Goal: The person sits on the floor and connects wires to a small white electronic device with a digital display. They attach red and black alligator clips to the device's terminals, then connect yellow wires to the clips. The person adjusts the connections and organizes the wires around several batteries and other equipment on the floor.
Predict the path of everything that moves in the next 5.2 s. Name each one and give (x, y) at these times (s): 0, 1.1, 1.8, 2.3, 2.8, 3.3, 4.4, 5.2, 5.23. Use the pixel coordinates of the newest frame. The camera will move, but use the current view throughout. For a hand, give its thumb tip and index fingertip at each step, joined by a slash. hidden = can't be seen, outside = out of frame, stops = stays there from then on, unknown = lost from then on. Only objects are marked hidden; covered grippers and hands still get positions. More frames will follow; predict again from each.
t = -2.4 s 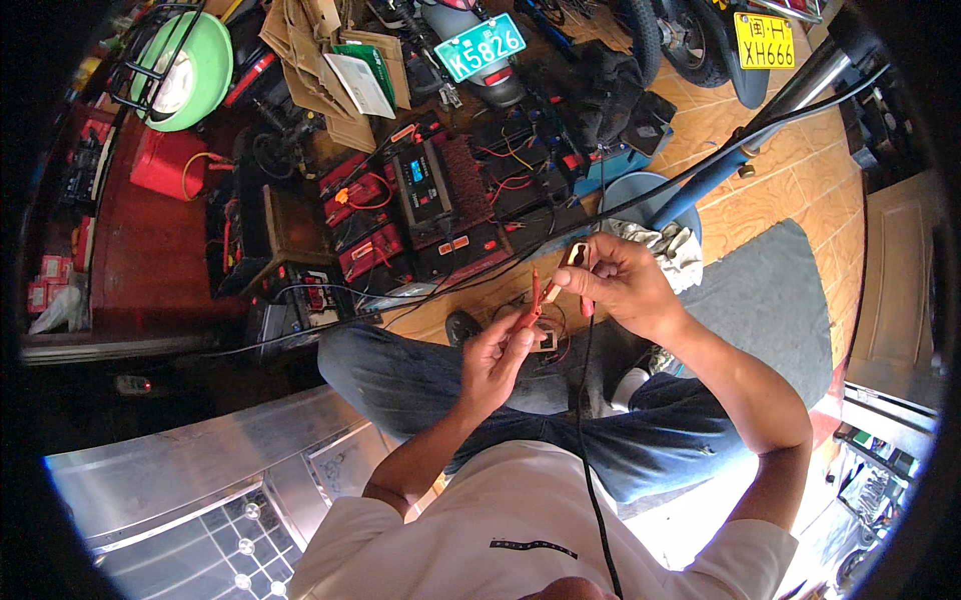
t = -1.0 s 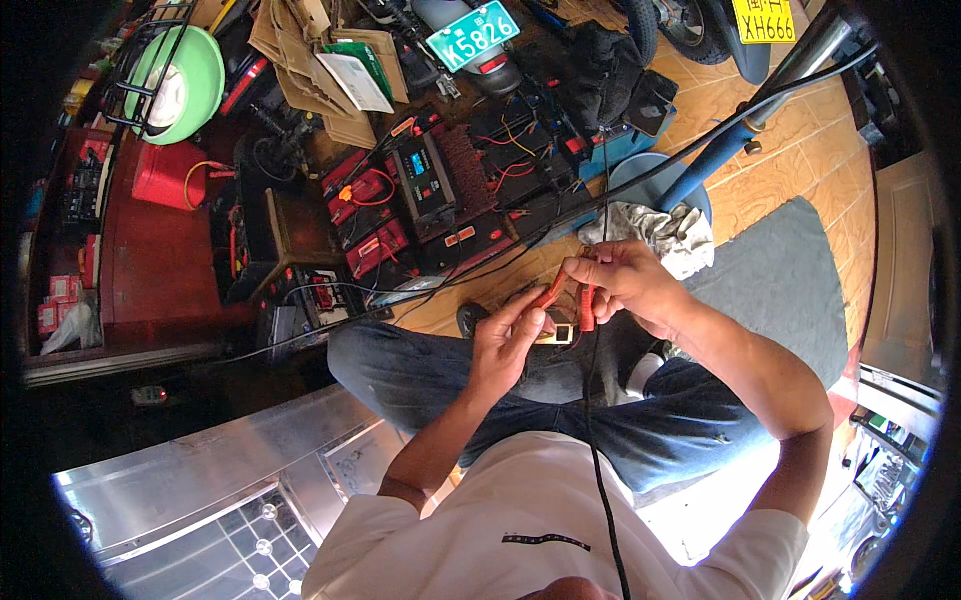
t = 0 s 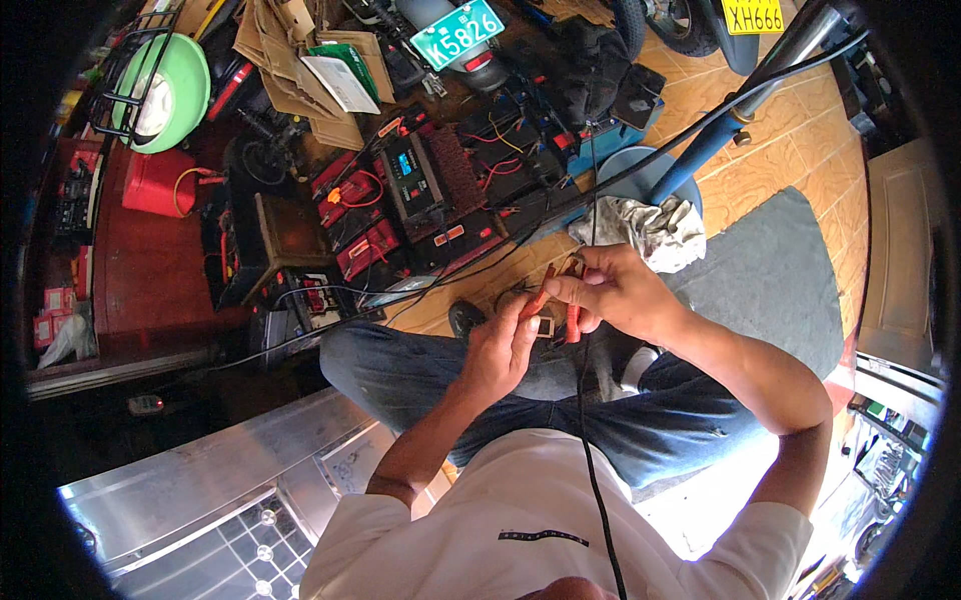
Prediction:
grey metal battery tester with yellow leads and clamps: (544, 325) (554, 329) (548, 333) (549, 334) (553, 305) (547, 313) (548, 323) (536, 315) (536, 314)
left hand: (534, 322)/(530, 294) (502, 294)/(549, 290) (535, 322)/(551, 316) (541, 333)/(550, 329) (503, 296)/(546, 301) (531, 308)/(546, 315) (522, 310)/(551, 318) (535, 325)/(543, 336) (535, 325)/(543, 336)
right hand: (552, 284)/(561, 300) (570, 237)/(577, 267) (556, 291)/(563, 315) (551, 316)/(560, 336) (576, 231)/(574, 270) (577, 231)/(578, 264) (559, 287)/(563, 308) (553, 312)/(559, 335) (553, 313)/(559, 336)

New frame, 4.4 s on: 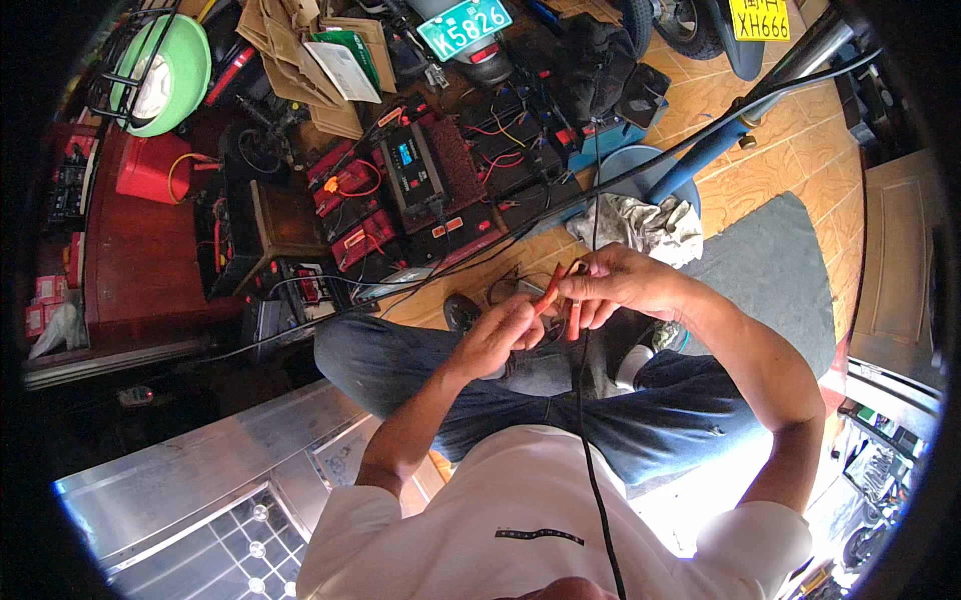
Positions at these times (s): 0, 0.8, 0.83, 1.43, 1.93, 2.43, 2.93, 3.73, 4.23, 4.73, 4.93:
grey metal battery tester with yellow leads and clamps: (550, 318) (537, 310) (537, 309) (556, 324) (565, 330) (546, 323) (551, 323) (532, 331) (548, 320) (631, 141) (615, 56)
left hand: (524, 304)/(551, 313) (536, 320)/(543, 331) (535, 320)/(543, 331) (551, 316)/(560, 308) (556, 308)/(566, 310) (526, 279)/(547, 299) (527, 280)/(539, 302) (407, 298)/(473, 278) (268, 317)/(281, 299) (391, 350)/(443, 382) (544, 334)/(584, 276)
right hand: (563, 281)/(565, 303) (556, 306)/(560, 330) (556, 308)/(560, 331) (567, 243)/(569, 273) (572, 222)/(577, 256) (563, 245)/(576, 269) (563, 247)/(574, 268) (548, 360)/(529, 303) (575, 356)/(560, 295) (708, 335)/(792, 150) (694, 224)/(813, 39)

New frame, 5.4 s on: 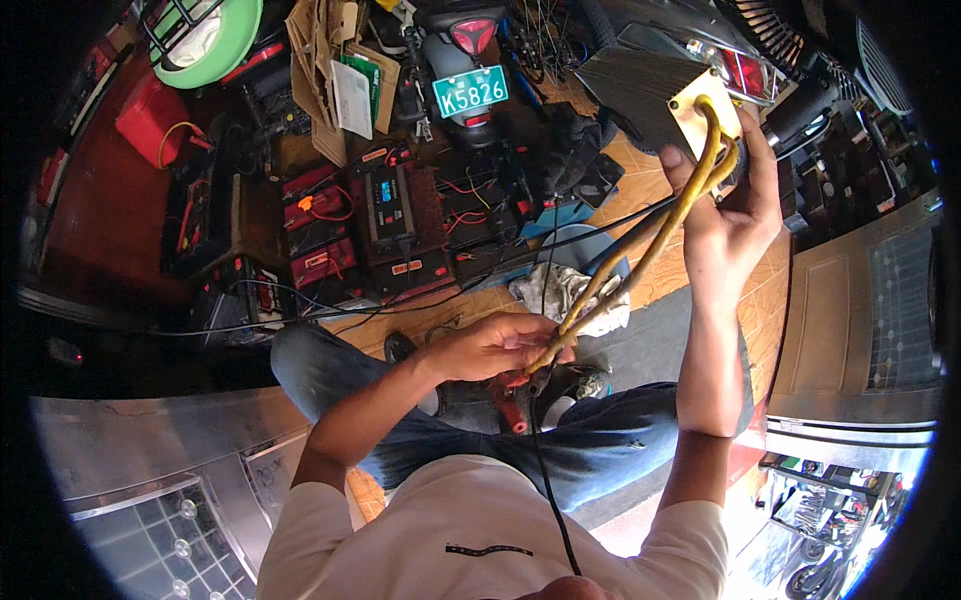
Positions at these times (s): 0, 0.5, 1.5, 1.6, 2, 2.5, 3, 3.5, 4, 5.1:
grey metal battery tester with yellow leads and clamps: (664, 102) (673, 96) hidden hidden hidden hidden hidden (42, 208) hidden hidden
left hand: (545, 358)/(567, 344) (518, 322)/(530, 294) unknown

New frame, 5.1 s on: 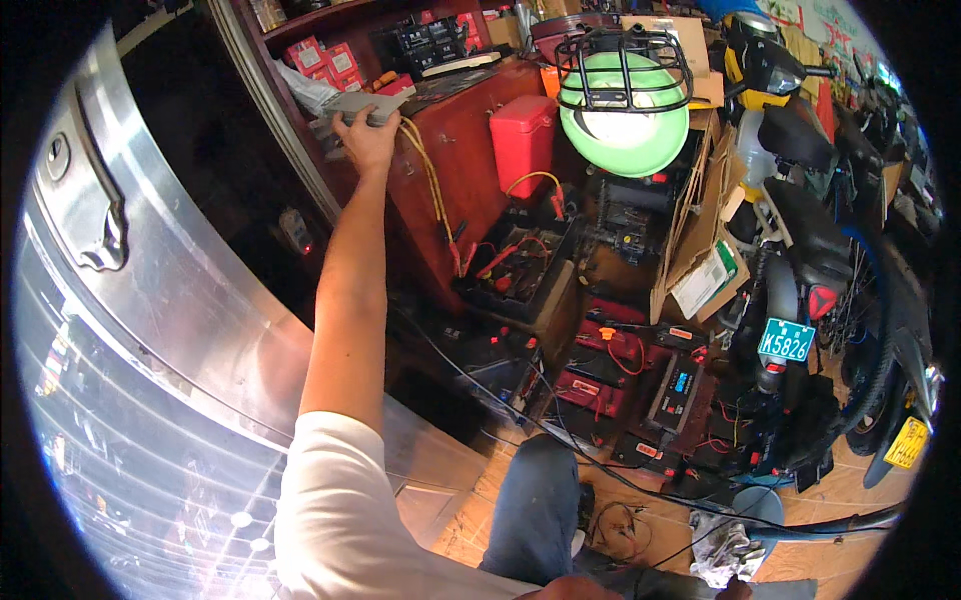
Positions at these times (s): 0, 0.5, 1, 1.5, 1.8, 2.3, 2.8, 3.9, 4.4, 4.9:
grey metal battery tester with yellow leads and clamps: (362, 109) (356, 117) (397, 107) (369, 131) stops
battery charger with blue display: (676, 393) (676, 393) (676, 393) (676, 393) (676, 393) (676, 393) (676, 393) (678, 390) (617, 356) (586, 358)
reddish-brown board: (701, 411) (701, 411) (701, 411) (701, 411) (701, 411) (701, 411) (701, 411) (692, 407) (637, 377) (614, 375)
left hand: (397, 112)/(371, 107) (394, 114)/(373, 117) (424, 108)/(388, 89) (609, 489)/(607, 476) unknown
right hand: (727, 577)/(731, 577) (673, 566)/(680, 554) (664, 560)/(661, 547) (633, 564)/(634, 547) (689, 580)/(692, 577) (703, 499)/(707, 495) (685, 416)/(695, 410) (692, 399)/(694, 405) (628, 372)/(642, 376) (607, 367)/(608, 371)

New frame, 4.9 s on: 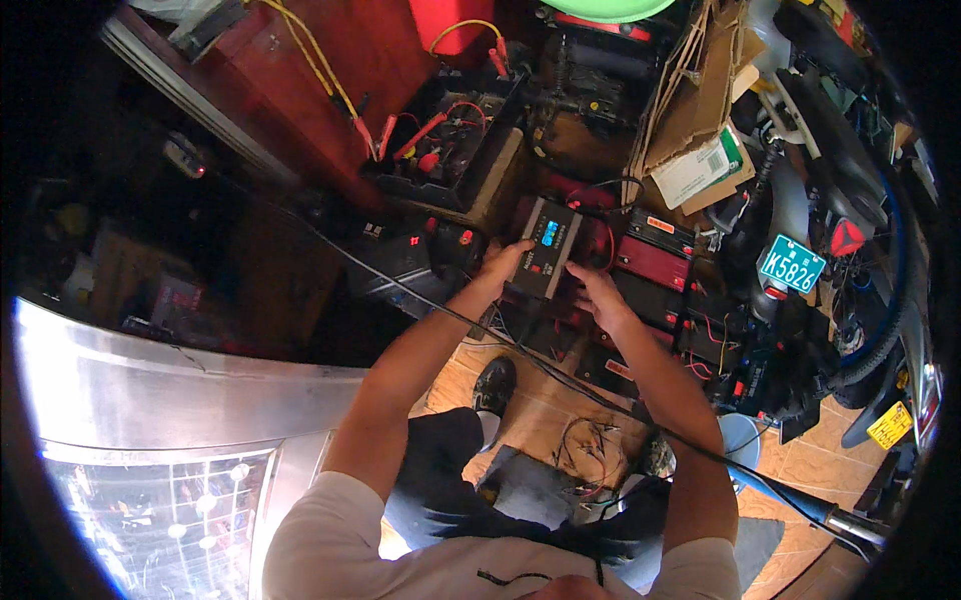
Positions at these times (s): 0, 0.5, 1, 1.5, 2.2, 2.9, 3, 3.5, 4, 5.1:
bunch of short jumper wires: (590, 453) (590, 453) (590, 453) (595, 454) (594, 460) (590, 450) (590, 448) (588, 433) (609, 444) (589, 449)
left hand: (525, 243)/(521, 245) (566, 310)/(570, 287) (585, 497)/(595, 487) (562, 488)/(565, 482) (563, 484)/(564, 477) (557, 425)/(549, 419) (564, 422)/(556, 416) (570, 410)/(568, 405) (592, 444)/(589, 433) (566, 442)/(572, 439)
right hand: (569, 263)/(572, 264) (599, 370)/(609, 380) (626, 458)/(626, 451) (621, 466)/(630, 456) (610, 434)/(613, 434) (634, 450)/(625, 440) (630, 447)/(625, 435) (609, 428)/(621, 423) (604, 427)/(603, 437) (597, 431)/(596, 435)

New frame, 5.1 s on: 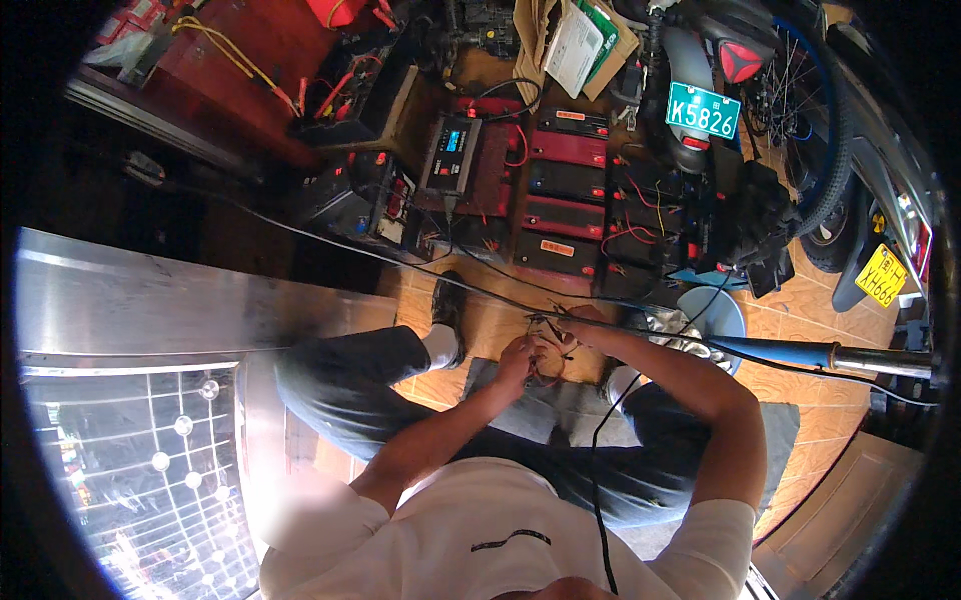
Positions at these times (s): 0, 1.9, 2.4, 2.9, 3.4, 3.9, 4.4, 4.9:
bunch of short jumper wires: (551, 339) (549, 335) (550, 328) (534, 328) (534, 333) (532, 326) (542, 324) (526, 318)
left hand: (532, 341)/(538, 339) (535, 351)/(543, 351) (530, 343)/(543, 345) (497, 310)/(511, 302) (500, 317)/(511, 307) (493, 307)/(497, 305) (486, 308)/(502, 299) (499, 306)/(495, 305)
right hand: (559, 324)/(561, 330) (571, 288)/(563, 303) (551, 334)/(548, 322) (550, 341)/(553, 328) (541, 331)/(538, 313) (546, 314)/(542, 308) (560, 296)/(553, 292) (527, 310)/(525, 312)

